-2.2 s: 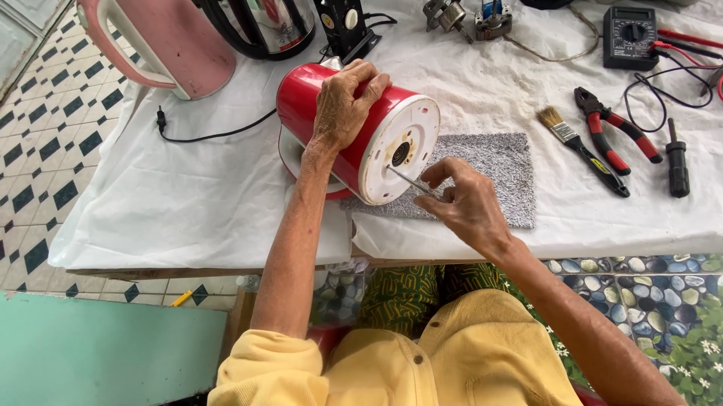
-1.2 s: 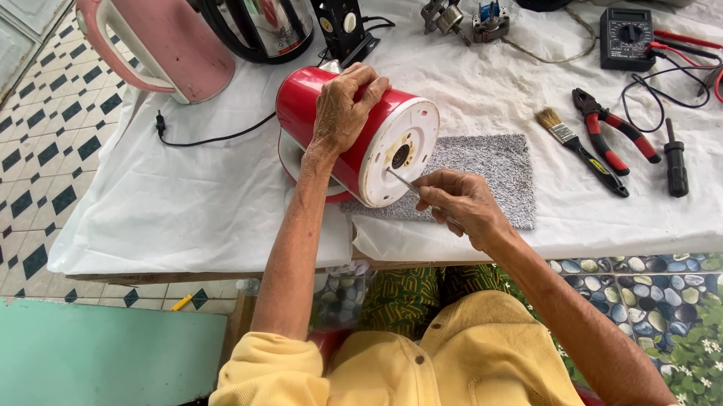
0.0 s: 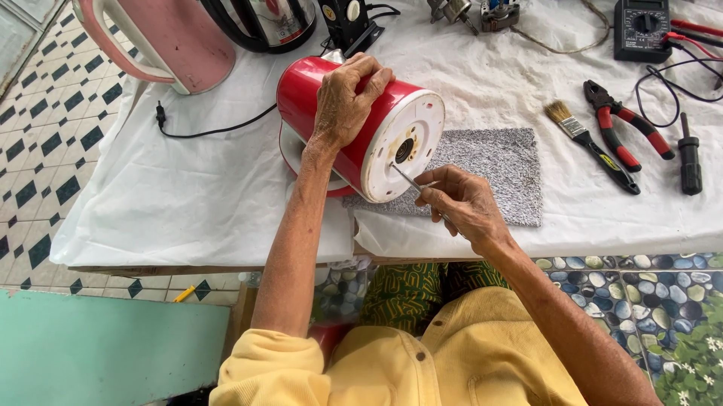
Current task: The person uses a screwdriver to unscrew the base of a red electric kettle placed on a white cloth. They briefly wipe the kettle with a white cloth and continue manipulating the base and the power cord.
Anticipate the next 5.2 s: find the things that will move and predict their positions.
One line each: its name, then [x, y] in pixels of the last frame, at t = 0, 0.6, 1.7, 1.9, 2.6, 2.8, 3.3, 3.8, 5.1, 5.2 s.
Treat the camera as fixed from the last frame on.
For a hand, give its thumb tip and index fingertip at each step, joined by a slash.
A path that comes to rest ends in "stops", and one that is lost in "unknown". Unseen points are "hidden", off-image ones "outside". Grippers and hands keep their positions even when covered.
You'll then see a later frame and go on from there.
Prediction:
right hand: [423, 190]/[417, 184] [424, 197]/[422, 191] [420, 201]/[417, 190] [417, 202]/[415, 193] [423, 205]/[413, 180] [444, 191]/[415, 172] [427, 191]/[418, 183] [420, 197]/[423, 194] [445, 198]/[421, 177] [423, 194]/[417, 178]

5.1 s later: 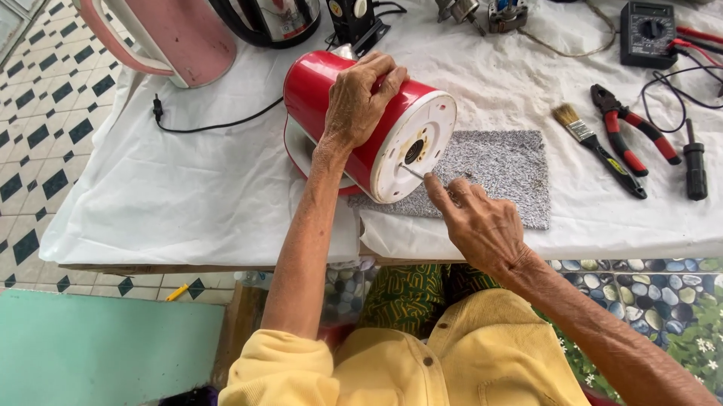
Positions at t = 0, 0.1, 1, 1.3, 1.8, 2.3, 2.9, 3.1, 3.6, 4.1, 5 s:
clear-handled screwdriver: [437, 187] [437, 187] [434, 193] [432, 198] [431, 195] [439, 201] [452, 196] [465, 176] [454, 172] [454, 169] [449, 138]
left hand: [403, 70]/[395, 88] [403, 69]/[394, 87] [403, 68]/[394, 87] [403, 66]/[394, 87] [404, 68]/[399, 84] [403, 69]/[403, 81] [401, 70]/[406, 84] [403, 68]/[408, 84] [403, 69]/[409, 83] [403, 67]/[408, 81] [403, 34]/[399, 42]
right hand: [456, 197]/[432, 176] [435, 193]/[429, 177] [431, 199]/[430, 189] [434, 197]/[431, 192] [431, 197]/[426, 194] [442, 191]/[437, 188] [453, 201]/[449, 190] [466, 181]/[464, 169] [448, 173]/[450, 160] [450, 169]/[449, 157] [417, 154]/[435, 133]

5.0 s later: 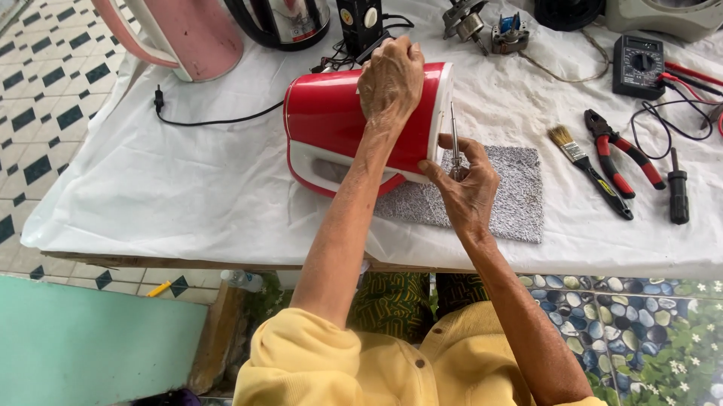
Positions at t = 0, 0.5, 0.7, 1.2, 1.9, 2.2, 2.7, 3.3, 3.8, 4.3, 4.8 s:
red electric kettle: [366, 126] [365, 126] [364, 125] [364, 124] [367, 116] [365, 129] [368, 133] [379, 128] [389, 124] [395, 123] [396, 123]
clear-handled screwdriver: [455, 147] [452, 141] [454, 137] [458, 129] [463, 115] [453, 155] [471, 144] [481, 166] stops
left hand: [415, 45]/[411, 53] [420, 41]/[409, 52] [416, 42]/[413, 53] [419, 38]/[415, 52] [419, 37]/[413, 44] [417, 47]/[414, 72] [420, 67]/[416, 81] [433, 69]/[424, 86] stops
right hand: [424, 160]/[442, 141] [420, 158]/[440, 134] [420, 156]/[439, 139] [421, 152]/[439, 138] [426, 136]/[442, 125] [422, 166]/[441, 148] [453, 150]/[457, 141] [475, 176]/[474, 155] [472, 168]/[473, 151] stops

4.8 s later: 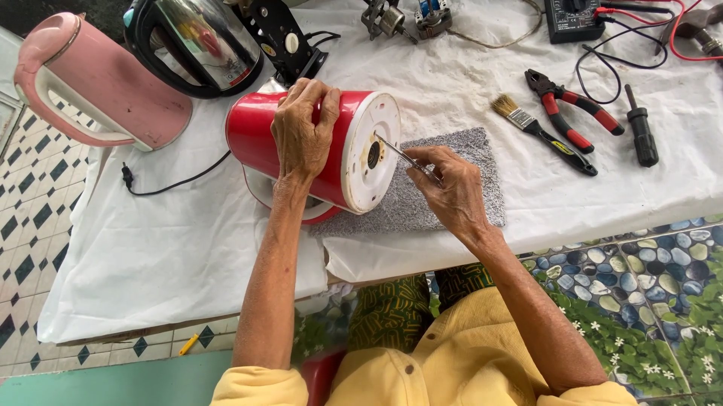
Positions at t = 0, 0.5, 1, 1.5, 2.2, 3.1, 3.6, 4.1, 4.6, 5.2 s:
red electric kettle: [313, 150] [313, 150] [313, 152] [333, 141] [338, 142] [332, 142] [331, 141] [325, 144] [314, 146] [312, 145]
clear-handled screwdriver: [413, 164] [413, 163] [420, 158] [427, 166] [425, 188] [404, 201] [402, 202] [401, 205] [398, 198] [394, 200]
left hand: [334, 89]/[332, 108] [335, 89]/[333, 108] [334, 90]/[332, 107] [359, 94]/[350, 104] [379, 106]/[378, 95] [378, 106]/[377, 98] [377, 105]/[376, 99] [374, 108]/[371, 104] [370, 109]/[365, 108] [369, 108]/[363, 105]
right hand: [409, 168]/[405, 154] [410, 169]/[405, 155] [414, 162]/[406, 148] [422, 174]/[416, 158] [425, 192]/[421, 180] [405, 207]/[399, 195] [402, 208]/[397, 197] [395, 207]/[402, 200] [397, 200]/[400, 199] [386, 206]/[396, 198]

